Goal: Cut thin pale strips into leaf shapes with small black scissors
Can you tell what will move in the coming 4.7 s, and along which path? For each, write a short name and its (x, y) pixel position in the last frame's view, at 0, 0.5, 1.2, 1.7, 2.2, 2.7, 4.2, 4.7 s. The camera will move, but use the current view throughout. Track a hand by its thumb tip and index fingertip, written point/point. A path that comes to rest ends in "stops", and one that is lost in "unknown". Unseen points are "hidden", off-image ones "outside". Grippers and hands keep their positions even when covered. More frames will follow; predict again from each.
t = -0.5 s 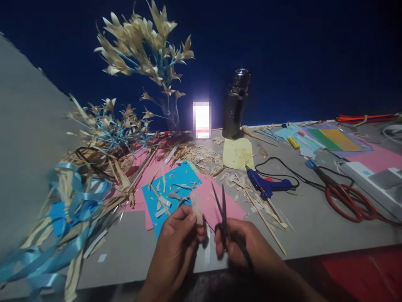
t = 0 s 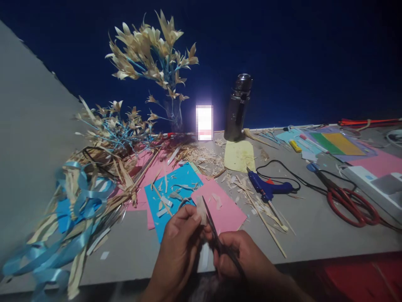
small black scissors: (217, 238) (217, 238) (218, 241) (228, 230) (222, 253) (222, 255) (223, 256) (232, 211)
thin pale strip: (202, 211) (203, 212) (196, 215) (199, 228) (195, 231) (195, 232) (190, 230) (212, 231)
left hand: (206, 213)/(201, 218) (208, 213)/(201, 220) (199, 216)/(194, 223) (197, 219)/(193, 222) (195, 221)/(190, 216) (196, 224)/(192, 218) (195, 227)/(189, 213) (213, 225)/(207, 218)
right hand: (207, 267)/(221, 268) (212, 269)/(224, 266) (213, 273)/(226, 274) (223, 256)/(224, 249) (228, 289)/(238, 283) (222, 291)/(241, 283) (226, 284)/(245, 278) (213, 233)/(217, 220)

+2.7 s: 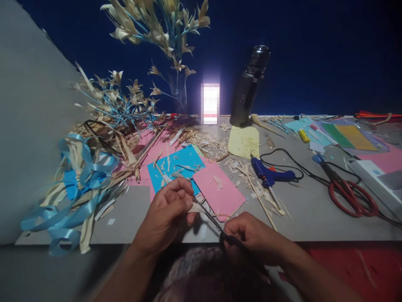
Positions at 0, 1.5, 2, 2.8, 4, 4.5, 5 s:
small black scissors: (220, 230) (220, 231) (233, 192) (234, 195) (245, 185) (248, 186) (241, 185)
thin pale strip: (196, 207) (190, 205) (212, 208) (216, 212) (225, 202) (222, 208) (220, 205)
left hand: (197, 199)/(193, 194) (196, 203)/(190, 190) (214, 203)/(207, 197) (211, 205)/(210, 219) (210, 209)/(223, 200) (224, 210)/(216, 217) (220, 206)/(216, 214)
right hand: (218, 258)/(236, 253) (222, 254)/(239, 250) (212, 209)/(217, 199) (227, 205)/(223, 196) (230, 198)/(231, 195) (231, 204)/(234, 195) (219, 204)/(225, 193)

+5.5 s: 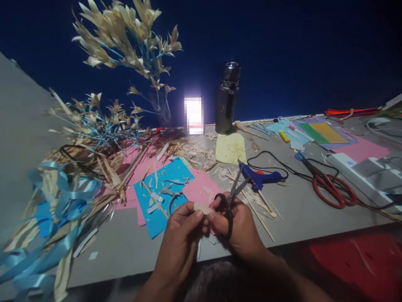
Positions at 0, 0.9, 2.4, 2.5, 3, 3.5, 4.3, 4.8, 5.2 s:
small black scissors: (230, 200) (210, 231) (224, 209) (227, 203) (217, 220) (213, 241) (226, 206) (230, 199) (213, 235)
thin pale strip: (203, 209) (188, 214) (193, 222) (199, 225) (191, 218) (190, 222) (195, 220) (202, 215) (187, 211)
left hand: (206, 212)/(203, 216) (193, 213)/(191, 223) (198, 220)/(193, 230) (202, 222)/(195, 233) (192, 214)/(185, 221) (189, 215)/(183, 223) (194, 214)/(189, 222) (199, 214)/(201, 217) (190, 207)/(188, 215)
right hand: (204, 219)/(213, 208) (204, 267)/(209, 261) (205, 239)/(210, 230) (205, 231)/(208, 218) (208, 248)/(209, 240) (220, 272)/(227, 272) (210, 239)/(210, 230) (206, 221)/(212, 213) (215, 263)/(212, 255)

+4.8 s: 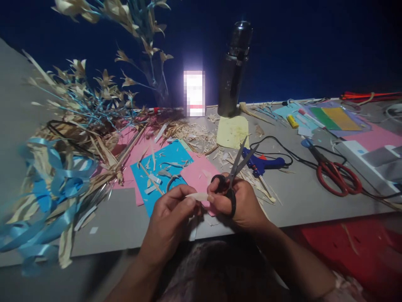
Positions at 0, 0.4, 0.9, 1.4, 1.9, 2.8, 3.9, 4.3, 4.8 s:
small black scissors: (229, 182) (210, 216) (206, 217) (209, 209) (227, 183) (230, 181) (233, 188) (234, 187) (219, 219)
thin pale strip: (199, 197) (182, 193) (180, 194) (181, 191) (198, 195) (203, 197) (206, 206) (206, 203) (196, 204)
left hand: (196, 195)/(198, 199) (186, 189)/(184, 197) (186, 191)/(185, 199) (188, 190)/(185, 195) (199, 193)/(197, 197) (203, 193)/(201, 202) (213, 204)/(203, 212) (205, 200)/(207, 203) (198, 202)/(195, 207)
right hand: (203, 202)/(209, 195) (210, 241)/(208, 234) (205, 247)/(218, 242) (202, 239)/(208, 236) (202, 201)/(206, 200) (204, 206)/(207, 197) (204, 214)/(212, 203) (204, 206)/(212, 202) (224, 249)/(226, 246)

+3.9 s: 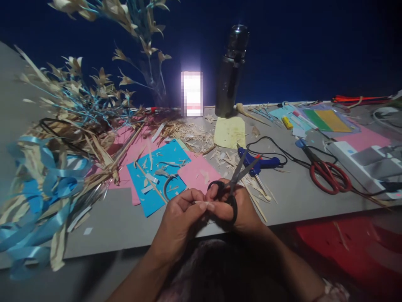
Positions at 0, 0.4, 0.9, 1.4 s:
small black scissors: (230, 186) (231, 185) (216, 217) (215, 220)
thin pale strip: (203, 204) (204, 200) (194, 201) (195, 203)
left hand: (210, 201)/(201, 209) (203, 198)/(204, 201) (196, 200)/(192, 205) (197, 199)/(190, 204)
right hand: (202, 211)/(209, 201) (202, 204)/(210, 200) (222, 246)/(223, 243) (215, 246)/(232, 240)

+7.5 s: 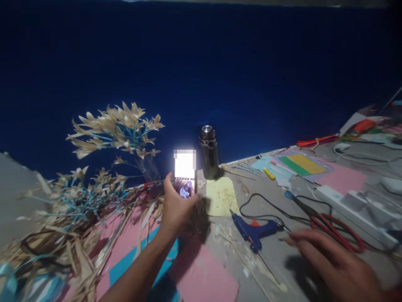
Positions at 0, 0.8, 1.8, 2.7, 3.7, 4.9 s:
smartphone with lit screen: (185, 174) (224, 253) (200, 231) (198, 235) (196, 227) (194, 225)
left hand: (198, 192)/(171, 174) (204, 248)/(237, 260) (184, 232)/(211, 231) (187, 234)/(211, 234) (183, 230)/(208, 226) (180, 231)/(203, 225)
right hand: (288, 235)/(277, 228) (236, 194)/(214, 208) outside/(223, 286) (233, 290)/(221, 284) (233, 291)/(222, 282) (223, 290)/(214, 274)

